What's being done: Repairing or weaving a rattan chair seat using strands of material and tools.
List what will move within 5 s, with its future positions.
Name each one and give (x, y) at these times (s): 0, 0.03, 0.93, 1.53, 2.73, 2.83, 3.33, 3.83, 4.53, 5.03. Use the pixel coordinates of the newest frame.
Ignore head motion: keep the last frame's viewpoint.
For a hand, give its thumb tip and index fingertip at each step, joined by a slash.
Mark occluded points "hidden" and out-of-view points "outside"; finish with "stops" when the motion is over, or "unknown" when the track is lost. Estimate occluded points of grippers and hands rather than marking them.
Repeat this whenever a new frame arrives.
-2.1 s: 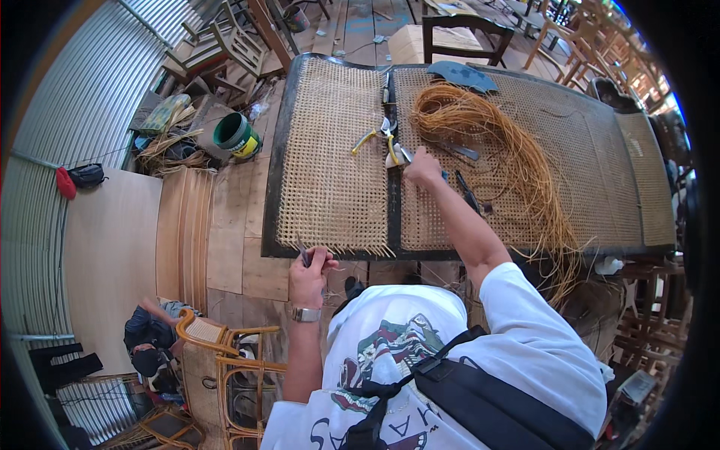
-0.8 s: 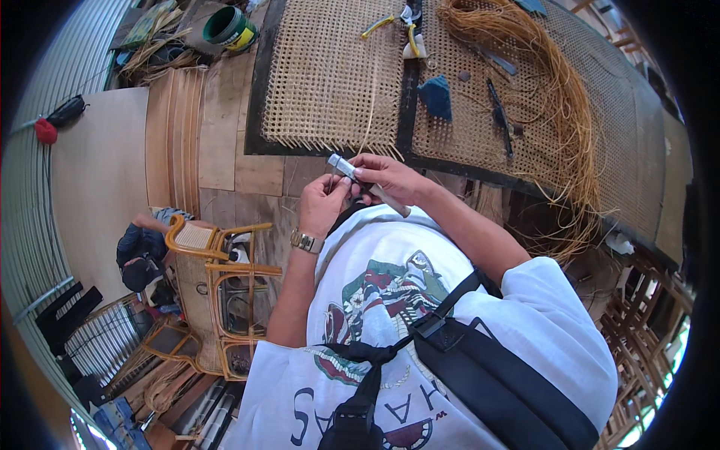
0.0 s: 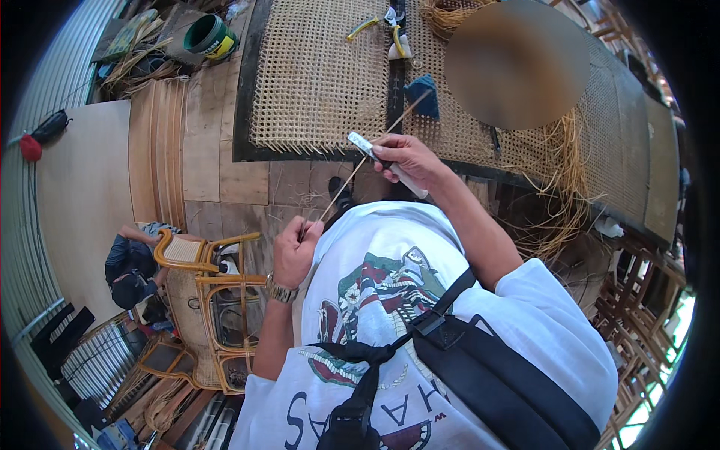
knife with pale handle: (388, 165) (389, 164) (460, 137) (370, 181) (367, 165) (387, 164) (517, 149) (452, 172) (344, 213) (340, 215)
single rattan strand: (366, 157) (364, 160) (200, 227) (326, 155) (346, 177) (348, 178) (434, 157) (370, 163) (316, 180) (303, 190)
small dark metal tool: hidden hidden (225, 254) (288, 148) (327, 176) (311, 180) hidden hidden (277, 217) (277, 224)
left hand: (318, 224)/(312, 233) (317, 228)/(310, 238) (245, 246)/(252, 246) (311, 144)/(310, 149) (332, 177)/(334, 174) (318, 186)/(322, 182) (269, 190)/(264, 188) (260, 222)/(258, 226) (292, 221)/(299, 229) (292, 225)/(299, 233)
right hand: (376, 149)/(369, 149) (378, 148)/(370, 147) (460, 104)/(449, 101) (332, 159)/(326, 164) (358, 175)/(361, 167) (377, 179)/(381, 169) (505, 160)/(510, 160) (559, 101)/(572, 93) (323, 203)/(315, 203) (309, 182)/(302, 196)

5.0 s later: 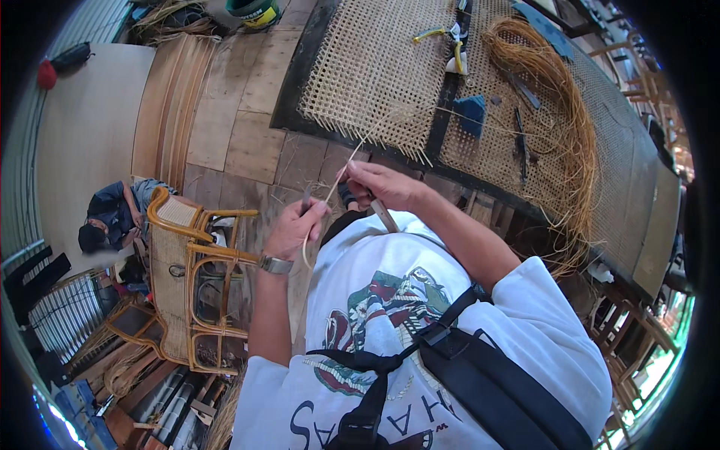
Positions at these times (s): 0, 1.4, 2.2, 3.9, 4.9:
knife with pale handle: (376, 205) (400, 130) (479, 160) (487, 144) (487, 144)
single rattan strand: (342, 172) hidden (323, 211) (289, 154) (426, 137)
small blue cloth: (469, 114) (469, 114) (470, 110) (513, 226) (382, 167)
small dark metal tool: (306, 200) hidden hidden (147, 158) (345, 209)
left hand: (322, 205)/(327, 215) (253, 299)/(248, 299) (281, 237)/(287, 242) (162, 140)/(163, 144) (357, 208)/(365, 208)
right hand: (352, 165)/(339, 178) (387, 99)/(370, 116) (484, 116)/(468, 123) (504, 226)/(512, 215) (374, 164)/(358, 170)

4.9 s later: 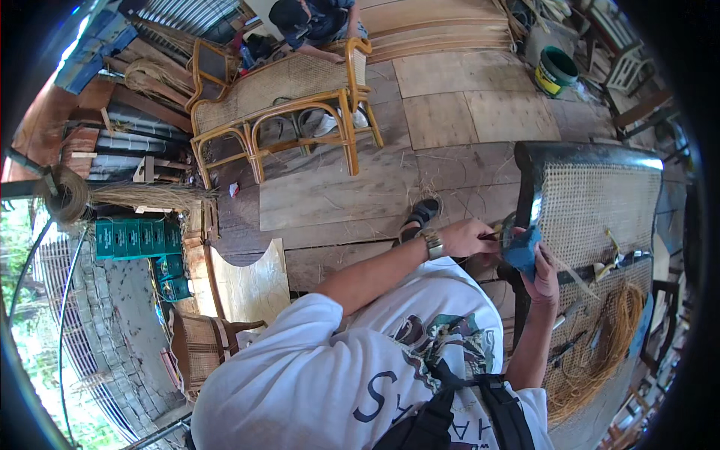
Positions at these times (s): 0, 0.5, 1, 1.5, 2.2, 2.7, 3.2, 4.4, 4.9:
single rattan strand: (571, 273) (411, 212) hidden hidden (525, 186) (477, 175) hidden (431, 191) (359, 201)
small blue cloth: (521, 250) (578, 322) (584, 312) stops
small dark metal tool: (491, 235) (325, 190) hidden hidden hidden hidden hidden (382, 195) (330, 200)
small whitish wad: (601, 271) (601, 271) (599, 281) (598, 289) (497, 212) (466, 194) (578, 205) (483, 162) (492, 179)
left hand: (500, 245)/(495, 251) (320, 205)/(314, 208) (341, 255)/(338, 256) (333, 305)/(335, 311) (491, 216)/(483, 222) (452, 208)/(440, 216) (339, 232)/(328, 233) (397, 205)/(390, 213) (331, 203)/(329, 201)
right hand: (535, 243)/(521, 232) (583, 317)/(575, 318) (579, 260)/(586, 252) (602, 276)/(603, 271) (508, 218)/(507, 203) (467, 192)/(456, 192) (587, 216)/(581, 210) (501, 157)/(492, 167) (507, 176)/(501, 172)

